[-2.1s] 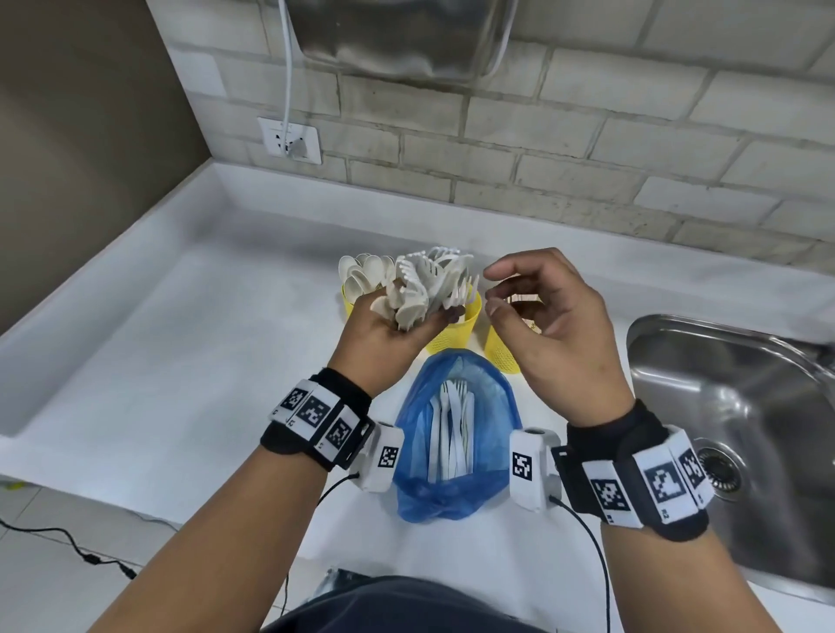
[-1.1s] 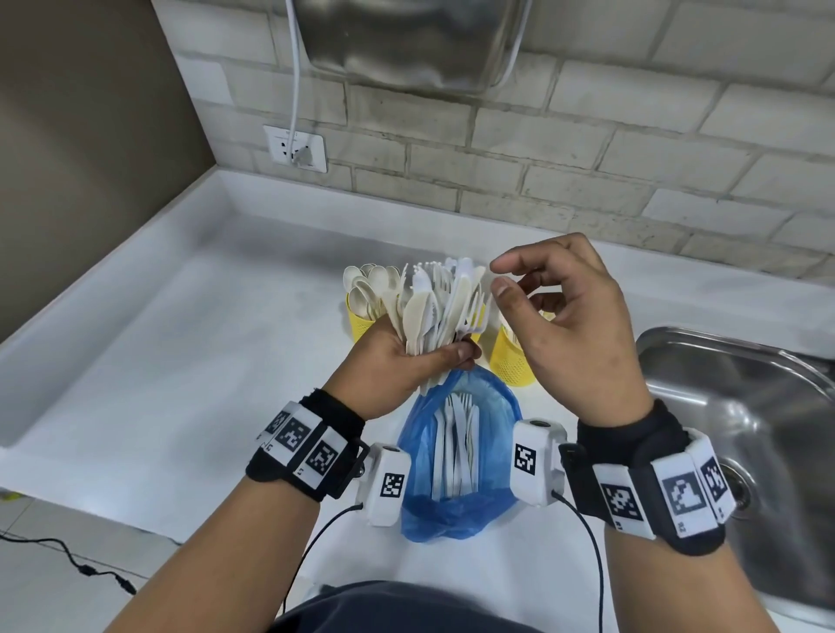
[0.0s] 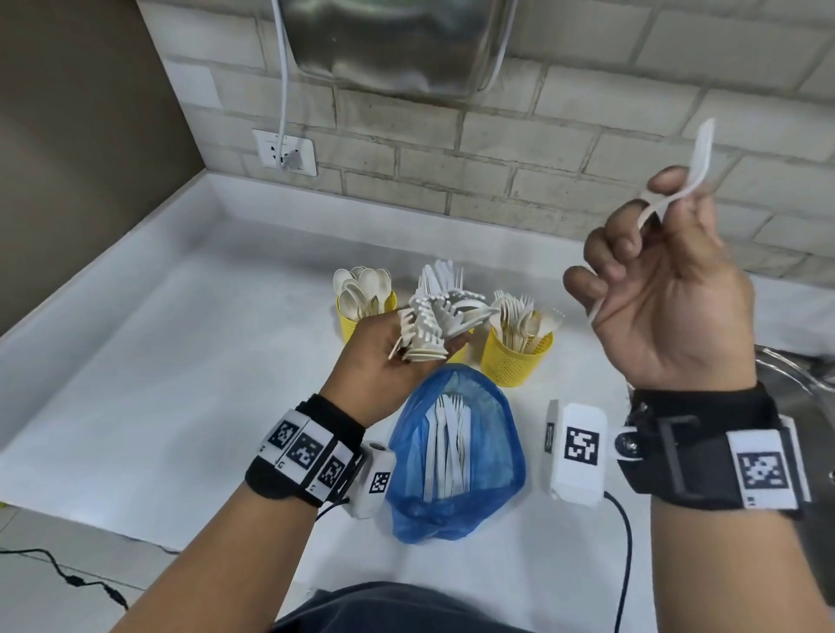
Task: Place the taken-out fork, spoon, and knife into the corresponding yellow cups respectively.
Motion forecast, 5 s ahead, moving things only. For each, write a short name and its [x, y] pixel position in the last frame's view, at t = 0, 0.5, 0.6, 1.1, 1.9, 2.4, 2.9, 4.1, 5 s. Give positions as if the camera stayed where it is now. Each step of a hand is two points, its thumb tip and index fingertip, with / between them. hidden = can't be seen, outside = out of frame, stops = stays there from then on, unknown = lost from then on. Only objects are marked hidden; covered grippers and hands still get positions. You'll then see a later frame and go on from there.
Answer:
bundle of white plastic cutlery with knives: [433, 324] [439, 329] [436, 327] [426, 304] [418, 291] [438, 301] [433, 301] [439, 299] [447, 303]
bunch of white plastic forks: [665, 200] [530, 286] [528, 287] [559, 265] [525, 249] [583, 195] [504, 232] [556, 213] [708, 215]
left hand: [460, 343]/[462, 322] [464, 365]/[469, 345] [463, 361]/[471, 345] [457, 327]/[470, 312] [451, 319]/[460, 302] [444, 333]/[453, 322] [455, 330]/[447, 328] [452, 331]/[452, 329] [461, 331]/[469, 314]
right hand: [664, 199]/[651, 195] [485, 322]/[462, 290] [485, 322]/[460, 285] [490, 265]/[482, 261] [488, 246]/[459, 258] [489, 229]/[493, 252] [481, 246]/[494, 268] [517, 215]/[523, 220] [680, 205]/[645, 212]

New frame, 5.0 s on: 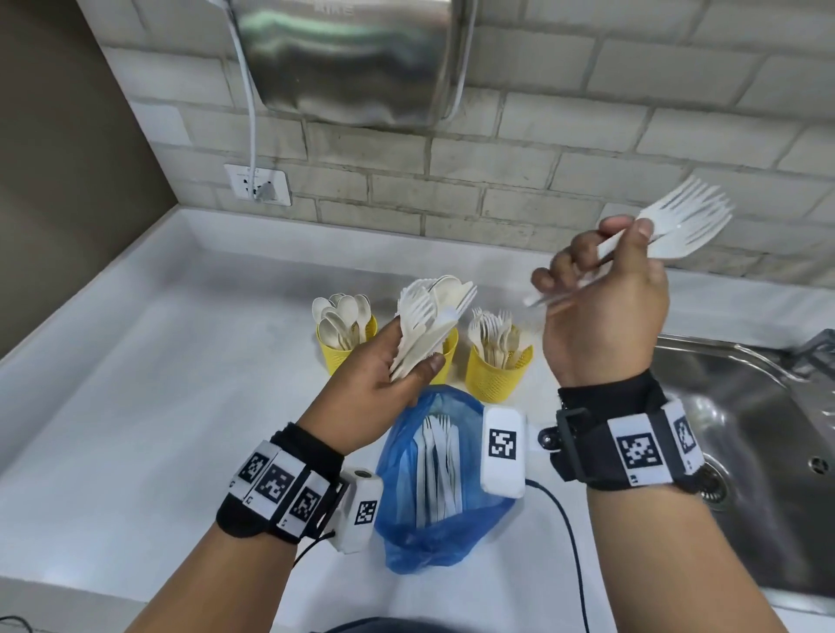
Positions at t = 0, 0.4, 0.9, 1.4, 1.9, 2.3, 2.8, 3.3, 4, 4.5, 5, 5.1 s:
bundle of white plastic cutlery with knives: [423, 329] [429, 336] [428, 331] [440, 333] [430, 332] [437, 340] [438, 341] [449, 347] [442, 353] [446, 342] [440, 339] [442, 332]
bunch of white plastic forks: [659, 232] [520, 259] [509, 271] [525, 285] [530, 271] [486, 248] [502, 225] [536, 226] [502, 256] [561, 205] [618, 187] [646, 197]
left hand: [439, 355]/[444, 338] [447, 360]/[456, 340] [448, 364]/[450, 329] [455, 368]/[442, 338] [448, 368]/[430, 330] [455, 375]/[443, 329] [456, 373]/[438, 341] [462, 376]/[463, 338] [464, 385]/[470, 351] [451, 373]/[462, 341] [441, 362]/[444, 315] [434, 360]/[440, 303]
right hand: [634, 223]/[602, 232] [479, 278]/[476, 291] [475, 288]/[471, 297] [494, 298]/[486, 303] [488, 292]/[486, 298] [464, 292]/[461, 296] [461, 273]/[463, 282] [513, 225]/[489, 259] [479, 318]/[463, 306] [495, 258]/[493, 246] [544, 211]/[542, 239] [583, 198]/[564, 205]

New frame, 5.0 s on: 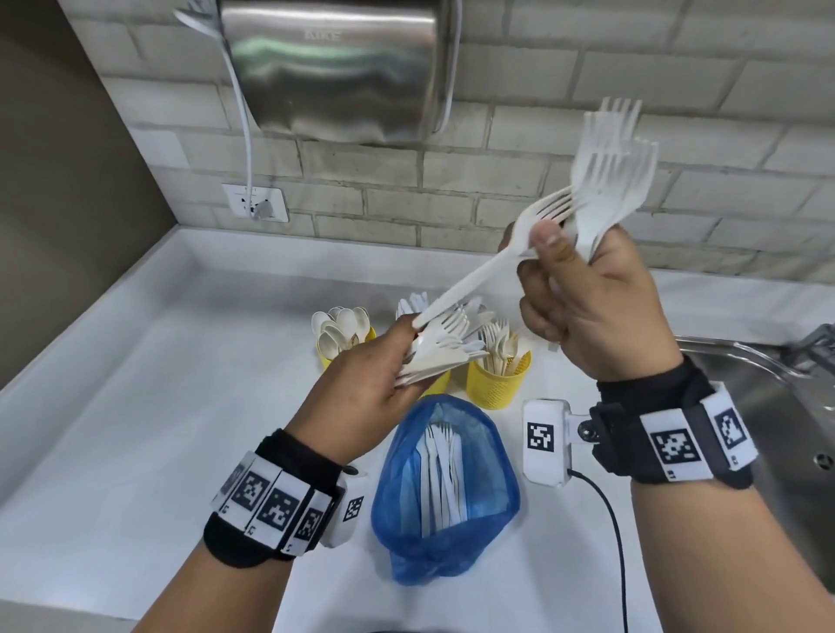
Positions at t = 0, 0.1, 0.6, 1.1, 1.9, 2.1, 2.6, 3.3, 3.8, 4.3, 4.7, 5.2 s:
bundle of white plastic cutlery with knives: [437, 350] [438, 342] [440, 337] [428, 337] [426, 331] [427, 335] [430, 339] [435, 340] [415, 310] [389, 298] [378, 299] [371, 317]
bunch of white plastic forks: [600, 198] [628, 207] [719, 225] [504, 255] [482, 247] [482, 253] [518, 240] [605, 246] [647, 227] [533, 240] [518, 250] [516, 245]
left hand: [439, 372]/[440, 326] [432, 370]/[435, 315] [432, 364]/[432, 310] [416, 361]/[418, 308] [420, 358]/[409, 314] [423, 360]/[414, 314] [424, 360]/[417, 316] [430, 362]/[426, 315] [424, 334]/[429, 331] [447, 340]/[412, 349] [436, 339]/[401, 344] [419, 326]/[426, 335]
right hand: [531, 223]/[530, 250] [569, 209]/[550, 216] [701, 203]/[667, 211] [453, 312]/[466, 322] [469, 280]/[483, 281] [458, 295]/[460, 280] [478, 278]/[474, 273] [549, 239]/[518, 251] [617, 204]/[600, 212] [492, 226]/[474, 265] [441, 243]/[465, 268] [437, 238]/[451, 276]

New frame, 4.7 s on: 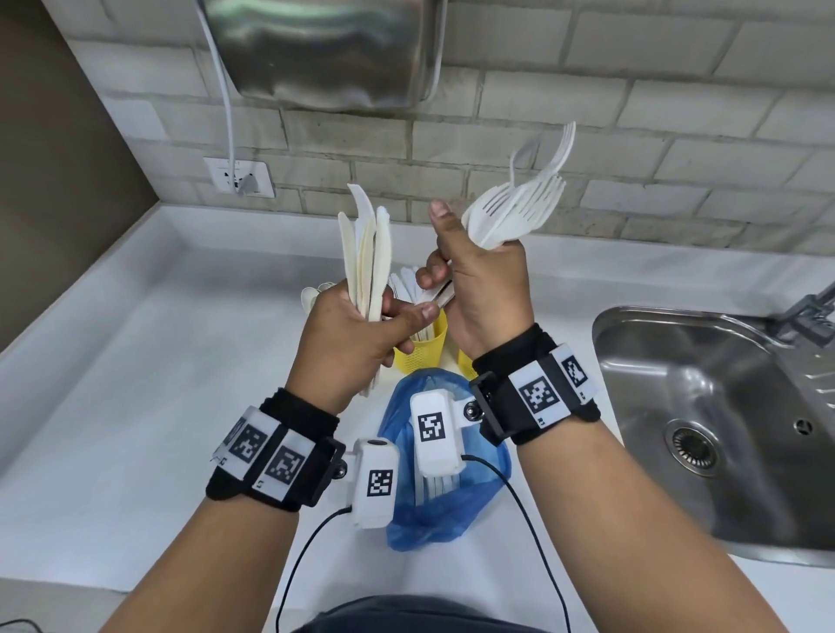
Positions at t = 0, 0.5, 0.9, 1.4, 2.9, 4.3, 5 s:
bundle of white plastic cutlery with knives: [367, 268] [361, 287] [356, 288] [395, 282] [404, 289] [370, 329] [361, 321]
bunch of white plastic forks: [509, 215] [506, 209] [471, 219] [521, 181] [577, 230] [476, 283] [488, 286]
left hand: [427, 308]/[391, 313] [409, 295]/[417, 306] [409, 292]/[413, 291] [414, 303]/[403, 313] [437, 311]/[430, 314] [402, 307]/[408, 310] [395, 303]/[412, 321]
right hand: [431, 209]/[456, 235] [427, 204]/[441, 241] [405, 217]/[414, 244] [453, 195]/[474, 229] [557, 201]/[541, 200] [404, 273]/[417, 291] [422, 284]/[422, 297]

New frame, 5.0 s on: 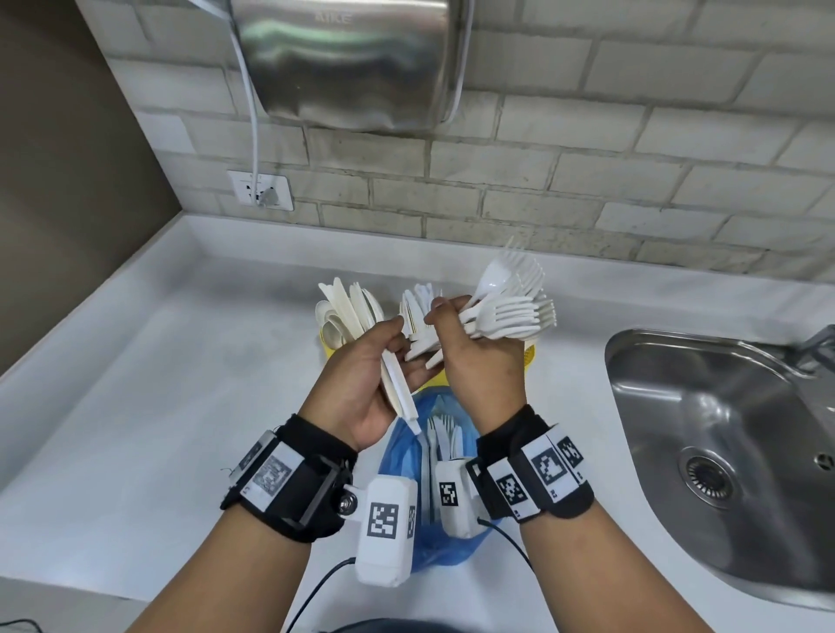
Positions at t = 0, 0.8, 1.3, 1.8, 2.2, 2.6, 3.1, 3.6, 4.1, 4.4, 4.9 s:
bundle of white plastic cutlery with knives: [376, 339] [379, 330] [338, 307] [370, 312] [382, 317] [386, 320] [393, 324] [408, 322] [427, 326] stops
bunch of white plastic forks: [502, 308] [490, 300] [628, 281] [565, 315] [544, 322] [528, 338] [526, 334] hidden hidden hidden hidden
left hand: [410, 322]/[427, 342] [414, 317]/[437, 330] [365, 290]/[377, 315] [400, 304]/[400, 339] [410, 312]/[414, 340] [414, 317]/[416, 345] [421, 322]/[416, 355] [436, 325]/[433, 368] [454, 336]/[448, 370] [453, 339]/[447, 368] [457, 332]/[459, 373]
right hand: [437, 304]/[436, 316] [436, 300]/[444, 321] [564, 272]/[561, 305] [524, 316]/[544, 347] [519, 314]/[522, 333] [498, 340]/[507, 346] [487, 337]/[536, 312] [491, 327]/[504, 302] [456, 313]/[441, 297] [450, 317]/[447, 344] [455, 301]/[442, 326]

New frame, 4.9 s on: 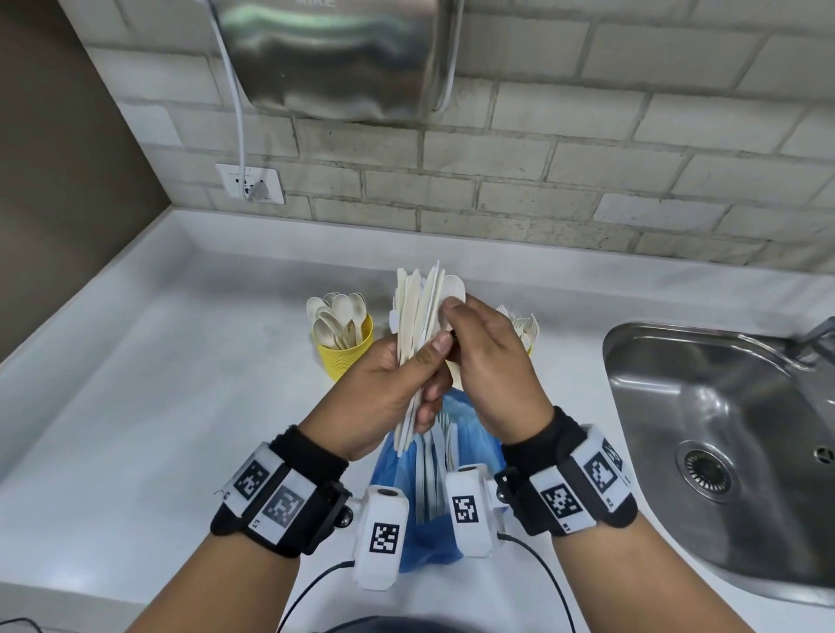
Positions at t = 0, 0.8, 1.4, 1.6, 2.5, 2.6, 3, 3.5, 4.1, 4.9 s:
bundle of white plastic cutlery with knives: [417, 326] [419, 328] [423, 336] [425, 335] [420, 334] [418, 335] [424, 333] [427, 330] [425, 328] [399, 314]
stacked white plastic spoons: [449, 298] [494, 318] [497, 322] [495, 322] [489, 321] [491, 321] [496, 322] [499, 323] [503, 319] [489, 304]
left hand: [447, 331]/[449, 373] [450, 334]/[463, 368] [443, 321]/[453, 339] [421, 308]/[444, 326] [421, 309]/[442, 335] [419, 311]/[444, 336] [432, 319]/[447, 341] [442, 325]/[450, 338] [435, 326]/[444, 340] [432, 317]/[410, 350]
right hand: [445, 298]/[433, 324] [460, 296]/[451, 311] [443, 303]/[444, 314] [445, 303]/[446, 320] [443, 306]/[438, 320] [446, 309]/[441, 322] [456, 314]/[456, 332] [462, 311]/[466, 336] [464, 310]/[471, 336] [479, 286]/[465, 295]

